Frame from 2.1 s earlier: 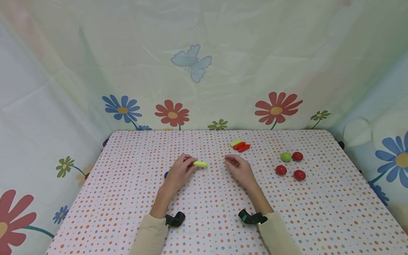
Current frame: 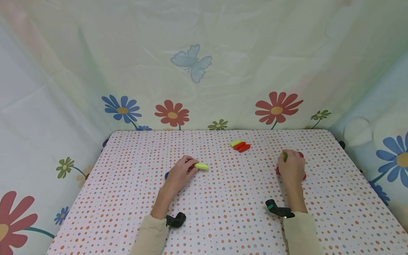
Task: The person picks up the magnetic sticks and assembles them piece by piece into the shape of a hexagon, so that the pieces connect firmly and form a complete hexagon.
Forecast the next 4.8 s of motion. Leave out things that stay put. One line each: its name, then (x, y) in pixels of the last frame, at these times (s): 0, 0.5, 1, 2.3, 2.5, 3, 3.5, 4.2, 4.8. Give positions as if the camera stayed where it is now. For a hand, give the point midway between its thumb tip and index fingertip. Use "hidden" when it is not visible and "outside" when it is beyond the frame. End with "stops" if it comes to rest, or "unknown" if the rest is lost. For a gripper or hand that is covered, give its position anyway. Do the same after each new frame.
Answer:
green magnetic ball: (284, 156) (277, 155) (267, 145) (231, 163) (231, 165) (220, 168) (217, 170) stops
right hand: (293, 153) (286, 153) (274, 144) (240, 155) (238, 159) (229, 163) (222, 164) (219, 168) (221, 167)

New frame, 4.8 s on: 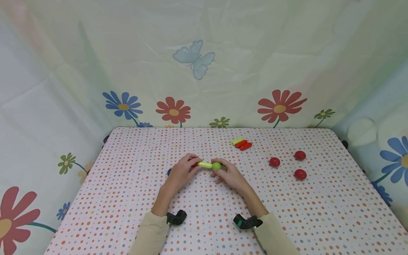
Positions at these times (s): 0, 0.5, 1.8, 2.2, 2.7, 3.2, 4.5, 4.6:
chain of magnetic sticks and balls: (204, 164) (204, 165) (166, 175) (169, 173) stops
green magnetic ball: (217, 166) (217, 167) (210, 166) (207, 170) stops
red magnetic stick: (246, 147) (246, 147) (246, 147) (246, 147) (246, 147) (248, 145) (241, 158) (238, 159)
left hand: (210, 165) (211, 165) (213, 166) (218, 170) stops
right hand: (222, 165) (223, 166) (221, 166) (220, 168) (245, 155) (247, 154) (245, 159) (242, 159)

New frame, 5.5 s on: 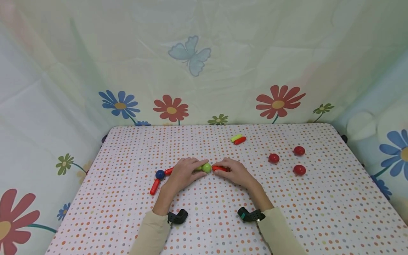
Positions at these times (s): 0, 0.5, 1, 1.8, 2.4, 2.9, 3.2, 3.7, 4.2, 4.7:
green magnetic ball: (207, 168) (207, 168) (205, 167) (200, 168) (198, 163) stops
red magnetic stick: (219, 169) (219, 169) (217, 167) (210, 167) (207, 162) stops
right hand: (223, 169) (222, 169) (224, 167) (223, 167) (226, 163) (234, 158) (246, 151) (249, 150) (264, 146) (282, 145)

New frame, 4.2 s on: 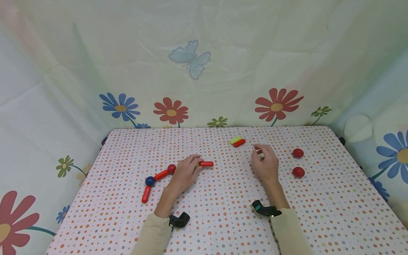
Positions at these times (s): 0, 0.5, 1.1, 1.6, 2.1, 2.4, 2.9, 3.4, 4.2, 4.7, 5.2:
chain of magnetic sticks and balls: (161, 175) (161, 175) (161, 175) (161, 175) (161, 175) (161, 175) (161, 175) (161, 175) (161, 175) (161, 176) (171, 171)
red magnetic ball: hidden hidden (275, 155) (275, 155) (267, 152) (261, 151) (222, 162) (220, 163) stops
left hand: (212, 164) (212, 164) (212, 164) (212, 164) (212, 164) (212, 164) (212, 164) (212, 164) (212, 164) (207, 163) (176, 172)
right hand: (263, 148) (281, 147) (281, 151) (280, 152) (274, 150) (267, 149) (229, 160) (225, 162) stops

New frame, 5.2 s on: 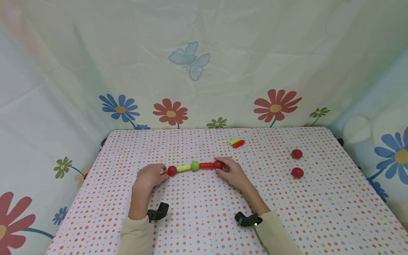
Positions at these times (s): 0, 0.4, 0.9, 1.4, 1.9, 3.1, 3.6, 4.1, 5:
chain of magnetic sticks and balls: (171, 171) (165, 185) (170, 188) (172, 190) (180, 197) (184, 199) (185, 201) stops
red magnetic stick: (207, 165) (207, 166) (206, 165) (205, 166) (202, 167) (202, 168) (206, 167) (199, 170) (200, 166)
red magnetic ball: (218, 164) (218, 165) (217, 164) (217, 164) (214, 166) (213, 166) (214, 166) (208, 168) (210, 162)
left hand: (176, 173) (177, 177) (186, 175) (188, 179) (189, 185) (192, 184) (214, 171) (207, 171) (210, 167)
right hand: (224, 164) (224, 164) (224, 164) (224, 164) (223, 165) (223, 165) (227, 162) (233, 159) (244, 148)

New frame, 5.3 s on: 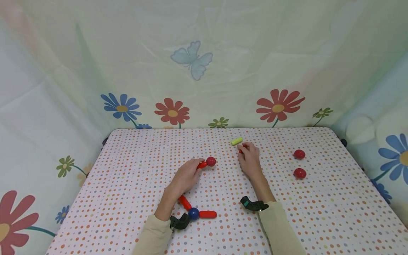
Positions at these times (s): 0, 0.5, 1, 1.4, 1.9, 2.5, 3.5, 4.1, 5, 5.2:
red magnetic ball: (211, 161) (204, 159) (202, 160) (201, 160) (201, 162) (204, 164) (197, 161) stops
red magnetic stick: (241, 148) (243, 151) (230, 153) (220, 159) (215, 163) (215, 163) (207, 159) stops
right hand: (248, 149) (250, 151) (236, 152) (226, 159) (223, 162) stops

